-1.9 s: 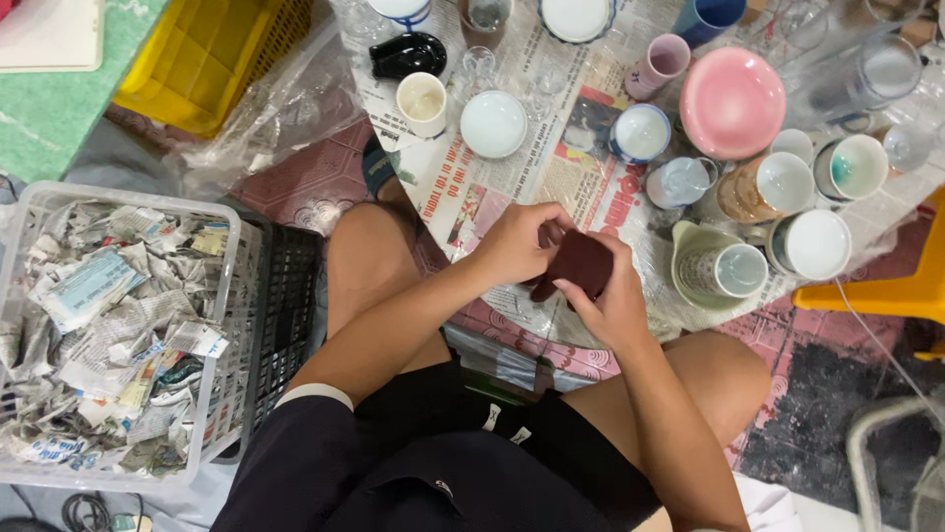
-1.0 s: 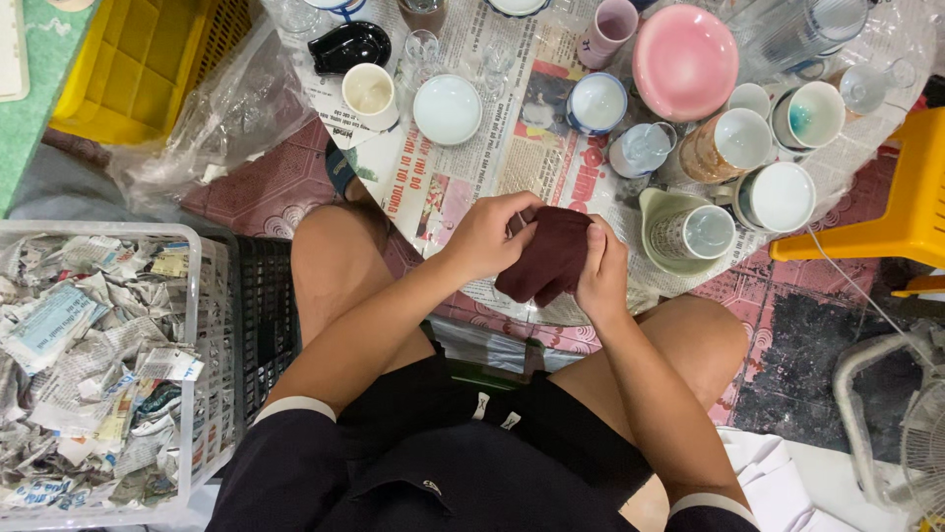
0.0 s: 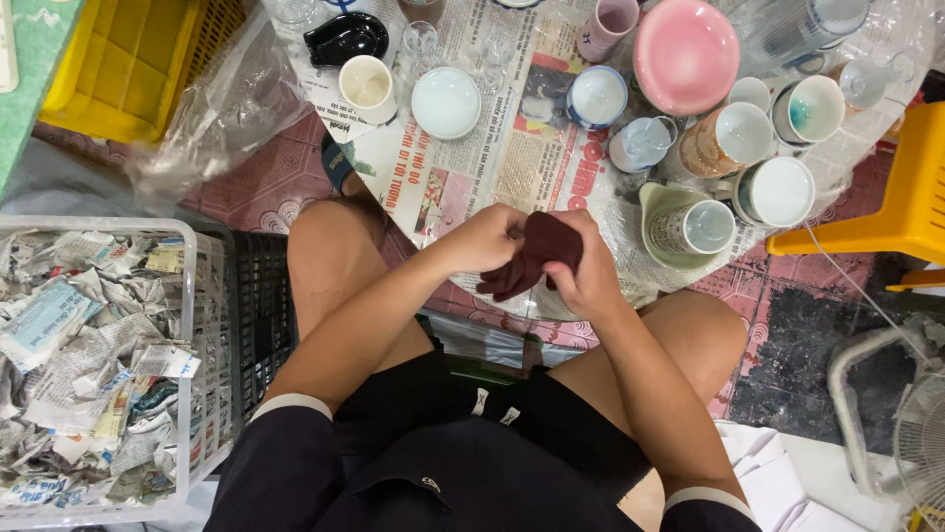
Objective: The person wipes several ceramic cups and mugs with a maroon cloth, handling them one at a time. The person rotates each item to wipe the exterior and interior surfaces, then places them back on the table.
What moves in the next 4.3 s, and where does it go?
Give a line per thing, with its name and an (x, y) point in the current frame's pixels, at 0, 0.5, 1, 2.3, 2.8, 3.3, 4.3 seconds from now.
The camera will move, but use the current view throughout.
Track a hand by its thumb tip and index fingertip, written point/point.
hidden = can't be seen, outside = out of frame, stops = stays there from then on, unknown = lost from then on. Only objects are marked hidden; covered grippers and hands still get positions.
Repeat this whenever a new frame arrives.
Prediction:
maroon cloth: (537, 251) (548, 244) (542, 245) (540, 214) (528, 238) (569, 221) (553, 232)
left hand: (532, 242)/(539, 241) (538, 238)/(533, 224) (529, 229)/(534, 217) (507, 213)/(519, 195) (524, 220)/(501, 218) (535, 221)/(537, 198) (553, 250)/(554, 216)
right hand: (539, 263)/(559, 215) (594, 219)/(558, 203) (573, 225)/(564, 203) (604, 225)/(628, 189) (524, 262)/(545, 207) (570, 236)/(610, 189) (545, 246)/(571, 193)

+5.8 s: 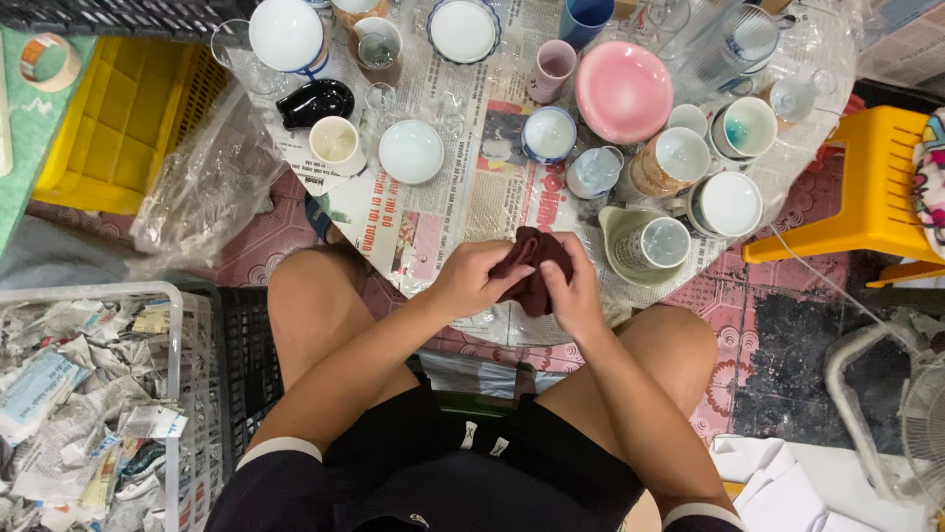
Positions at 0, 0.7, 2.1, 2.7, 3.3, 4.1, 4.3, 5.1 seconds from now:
maroon cloth: (533, 266) (529, 274) (518, 262) (536, 302) (534, 291) (550, 258) (526, 268) (510, 253)
small white ceramic cup: hidden hidden hidden (526, 278) (521, 244) (521, 158) (548, 120) (547, 125)
left hand: (526, 270)/(514, 265) (518, 272)/(508, 288) (499, 236)/(482, 195) (539, 294)/(544, 247) (543, 251)/(544, 217) (534, 154)/(533, 125) (563, 140)/(560, 93) (553, 144)/(552, 103)
right hand: (539, 261)/(542, 243) (532, 276)/(545, 254) (587, 252)/(538, 244) (543, 261)/(533, 248) (574, 266)/(539, 287) (589, 253)/(549, 268) (559, 258)/(549, 273) (530, 259)/(534, 280)

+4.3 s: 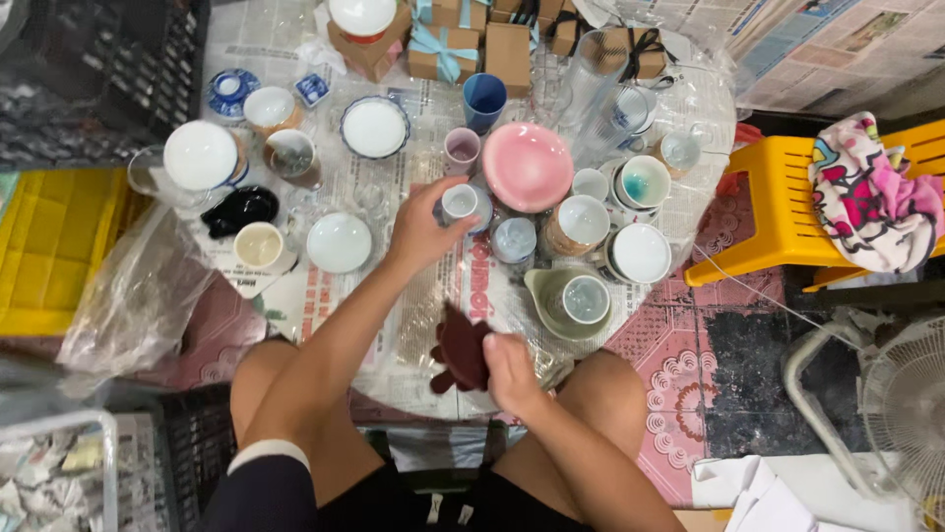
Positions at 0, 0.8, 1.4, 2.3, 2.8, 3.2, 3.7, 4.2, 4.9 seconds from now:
maroon cloth: (461, 350) (443, 337) (480, 316) (451, 327) (493, 317) (420, 412) (453, 371) (450, 362) (465, 362)
small clear glass: (374, 204) (374, 204) (367, 209) (385, 298) (424, 331) (441, 332) (426, 317) (428, 352) (438, 352)
left hand: (475, 221)/(464, 179) (470, 221)/(462, 185) (378, 228)/(358, 183) (401, 317)/(384, 286) (436, 347)/(435, 320) (457, 352)/(458, 324) (440, 330)/(424, 299) (424, 312)/(439, 340) (430, 328)/(431, 364)
right hand: (490, 337)/(485, 349) (463, 341)/(472, 359) (502, 308)/(505, 282) (453, 329)/(472, 297) (535, 317)/(515, 293) (437, 416)/(429, 410) (461, 340)/(473, 321) (456, 356)/(461, 344) (491, 326)/(485, 327)

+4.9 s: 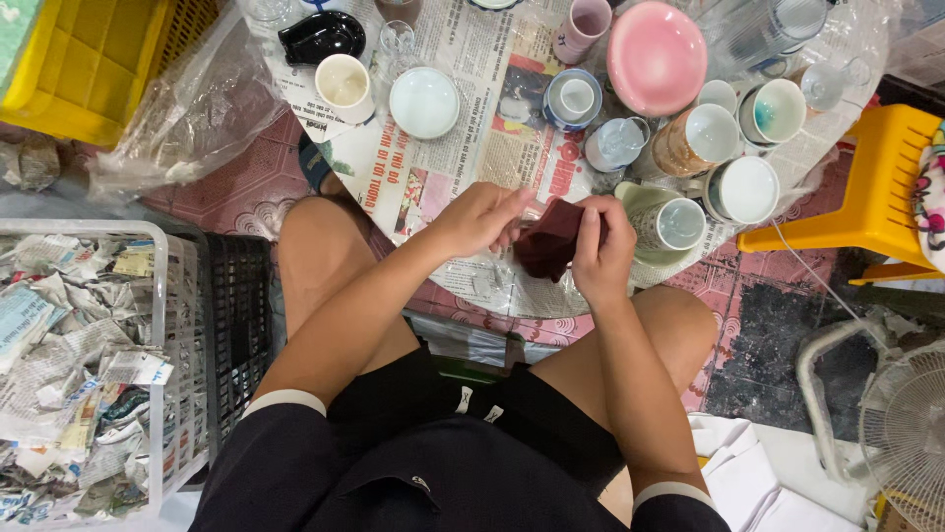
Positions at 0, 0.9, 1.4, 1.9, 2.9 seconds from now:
small clear glass: (520, 226) (524, 205) (526, 213) (574, 213) hidden
left hand: (530, 192)/(511, 235) (535, 230)/(539, 186) (538, 217)/(505, 212) (516, 191)/(518, 186) (541, 237)/(530, 209)
right hand: (590, 208)/(581, 209) (541, 244)/(552, 211) (514, 241)/(545, 197) (560, 224)/(581, 187) (550, 223)/(548, 217)

